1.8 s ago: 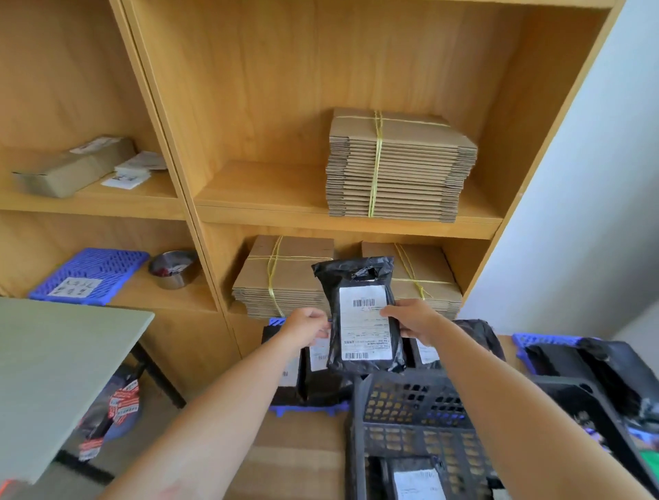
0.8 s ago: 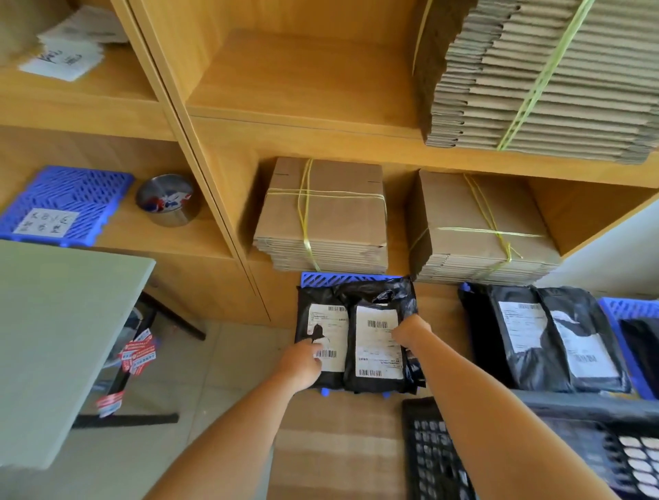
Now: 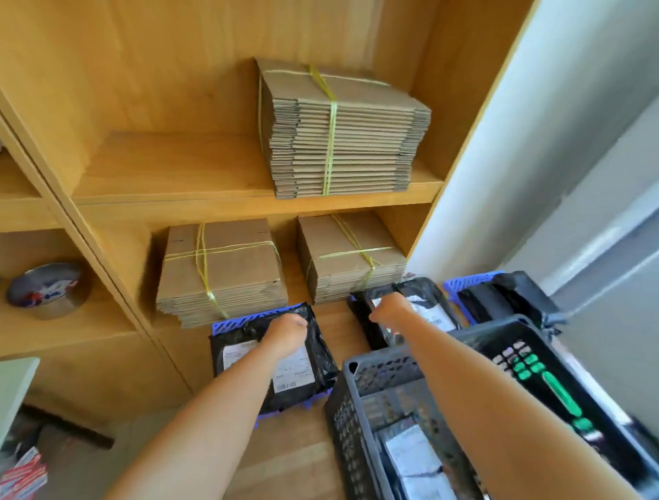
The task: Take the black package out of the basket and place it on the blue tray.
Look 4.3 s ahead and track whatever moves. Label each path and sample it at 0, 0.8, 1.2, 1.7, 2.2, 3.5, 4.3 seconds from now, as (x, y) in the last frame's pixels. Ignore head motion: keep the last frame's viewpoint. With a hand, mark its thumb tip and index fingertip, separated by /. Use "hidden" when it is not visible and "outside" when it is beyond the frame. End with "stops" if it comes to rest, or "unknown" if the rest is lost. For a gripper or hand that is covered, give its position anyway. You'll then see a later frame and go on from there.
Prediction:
black package with torn label: (414, 464) (414, 464) (414, 464) (416, 479) (434, 460) (410, 325) (235, 356)
left hand: (296, 328)/(305, 333) (434, 379)/(438, 380) (415, 426)/(419, 432) (416, 469)/(408, 469) (433, 456)/(442, 458) (409, 318)/(394, 325) (217, 342)/(208, 346)
right hand: (375, 319)/(385, 323) (493, 379)/(507, 388) (478, 397)/(494, 409) (439, 444)/(444, 453) (447, 429)/(448, 438) (435, 317)/(427, 315) (250, 333)/(249, 338)

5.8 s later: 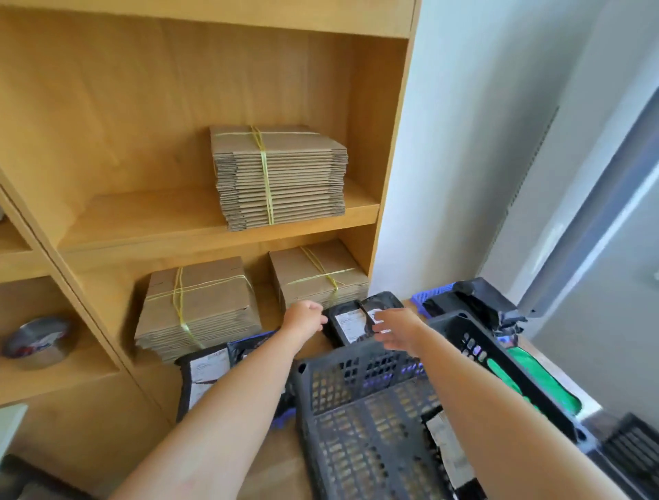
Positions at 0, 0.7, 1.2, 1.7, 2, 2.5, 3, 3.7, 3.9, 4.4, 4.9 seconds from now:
crinkled black package with white label: (451, 452) (451, 452) (451, 452) (457, 440) (448, 386) (440, 334) (407, 314) (278, 325) (271, 349) (266, 374) (258, 362)
left hand: (314, 309)/(323, 310) (433, 360)/(437, 365) unknown
right hand: (379, 317)/(373, 321) (496, 370)/(493, 380) (461, 418)/(466, 400) (454, 412)/(447, 386) (451, 360)/(434, 343) (458, 317)/(446, 314) (423, 296)/(418, 299) (288, 313)/(292, 311) (277, 337)/(283, 336) (265, 362)/(275, 362) (317, 319)/(322, 323)

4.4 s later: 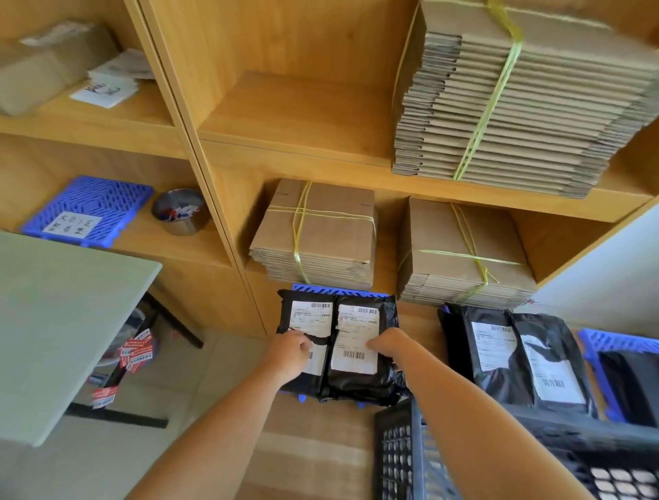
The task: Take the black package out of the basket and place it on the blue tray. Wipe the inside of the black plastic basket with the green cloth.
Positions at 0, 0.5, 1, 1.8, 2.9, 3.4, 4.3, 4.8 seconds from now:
crinkled black package with white label: (360, 345) (355, 328) stops
left hand: (300, 347)/(306, 357) (375, 322)/(384, 333) outside outside outside outside outside outside
right hand: (368, 344)/(377, 344) (462, 339)/(463, 342) outside outside outside outside outside outside

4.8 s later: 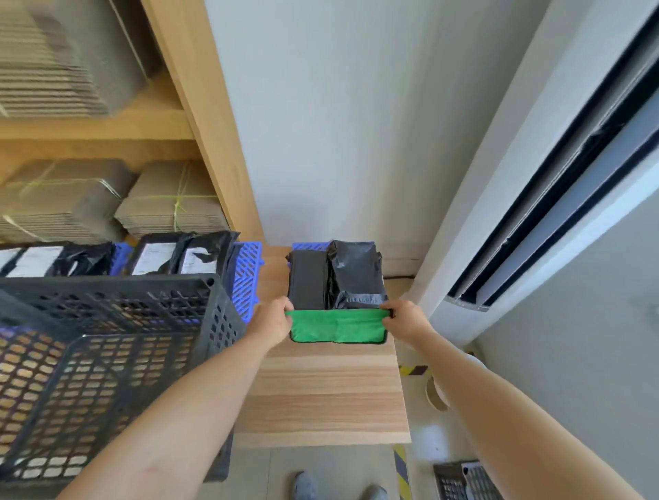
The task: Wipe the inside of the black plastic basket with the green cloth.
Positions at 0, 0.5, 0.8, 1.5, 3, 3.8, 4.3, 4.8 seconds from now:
green cloth: (339, 326) (348, 279) (348, 267) (357, 293) (230, 247) (194, 276) (47, 278) (42, 277)
left hand: (285, 316)/(291, 315) (301, 266)/(299, 267) (334, 259)/(330, 258) (313, 281)/(310, 277) (89, 289)/(114, 276) outside outside outside
right hand: (392, 321)/(382, 312) (390, 259)/(390, 269) (356, 252)/(357, 255) (405, 276)/(402, 278) (215, 271)/(212, 260) (156, 292)/(160, 263) (1, 298)/outside (13, 307)/outside

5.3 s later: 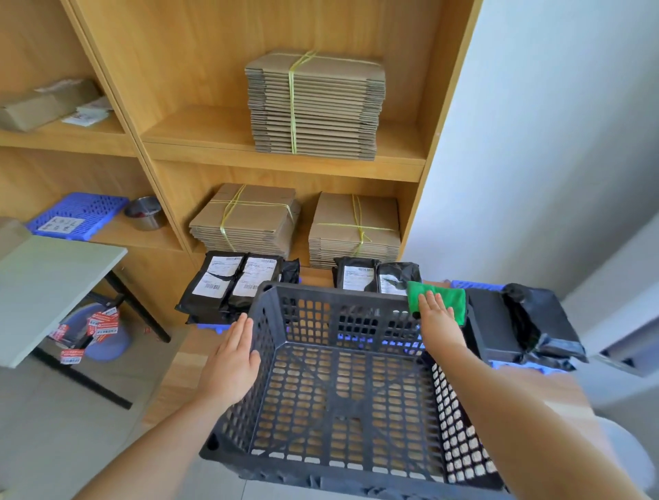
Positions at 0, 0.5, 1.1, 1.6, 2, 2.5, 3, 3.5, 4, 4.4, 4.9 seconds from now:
green cloth: (437, 302) (453, 300) (320, 288) (268, 286) (247, 328) (219, 436) (235, 377) (256, 294) (220, 406) (229, 452) (381, 472)
left hand: (256, 345)/(249, 314) (258, 344)/(249, 314) (255, 336)/(250, 314) (241, 324)/(245, 324) (190, 339)/(235, 359) (194, 338)/(238, 366) (191, 348)/(240, 372) (190, 353)/(240, 374) (185, 356)/(233, 377) (208, 365)/(231, 374) (191, 412)/(215, 407)
right hand: (441, 324)/(426, 289) (450, 324)/(452, 294) (323, 305)/(316, 273) (282, 304)/(259, 279) (267, 345)/(236, 325) (251, 444)/(208, 437) (270, 381)/(221, 376) (280, 304)/(250, 278) (249, 421)/(205, 405) (265, 492)/(218, 460) outside/(378, 486)

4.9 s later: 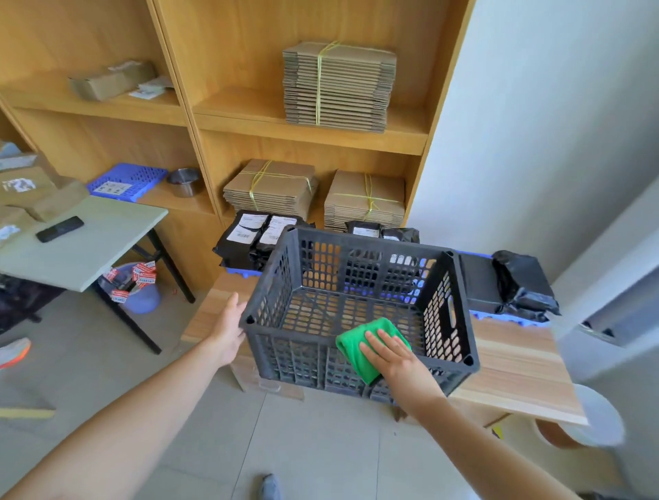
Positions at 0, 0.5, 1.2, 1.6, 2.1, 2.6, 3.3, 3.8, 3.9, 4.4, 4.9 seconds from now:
green cloth: (371, 348) (440, 354) (267, 324) (343, 342) (448, 358) (462, 345) (457, 329) (445, 260) (443, 257) (450, 302) (456, 336)
left hand: (235, 295)/(250, 303) (237, 293)/(254, 303) (241, 294)/(256, 304) (261, 296)/(247, 299) (371, 319)/(355, 299) (423, 289)/(411, 275) (407, 251)/(405, 241) (405, 251)/(407, 240) (406, 251)/(407, 239) (402, 255)/(406, 239) (402, 259)/(407, 242)
right hand: (401, 397)/(368, 357) (452, 395)/(435, 351) (267, 372)/(259, 334) (360, 392)/(340, 346) (468, 410)/(444, 361) (467, 372)/(463, 340) (464, 344)/(485, 319) (455, 269)/(470, 250) (455, 268)/(467, 248) (458, 310)/(473, 290) (467, 354)/(483, 320)

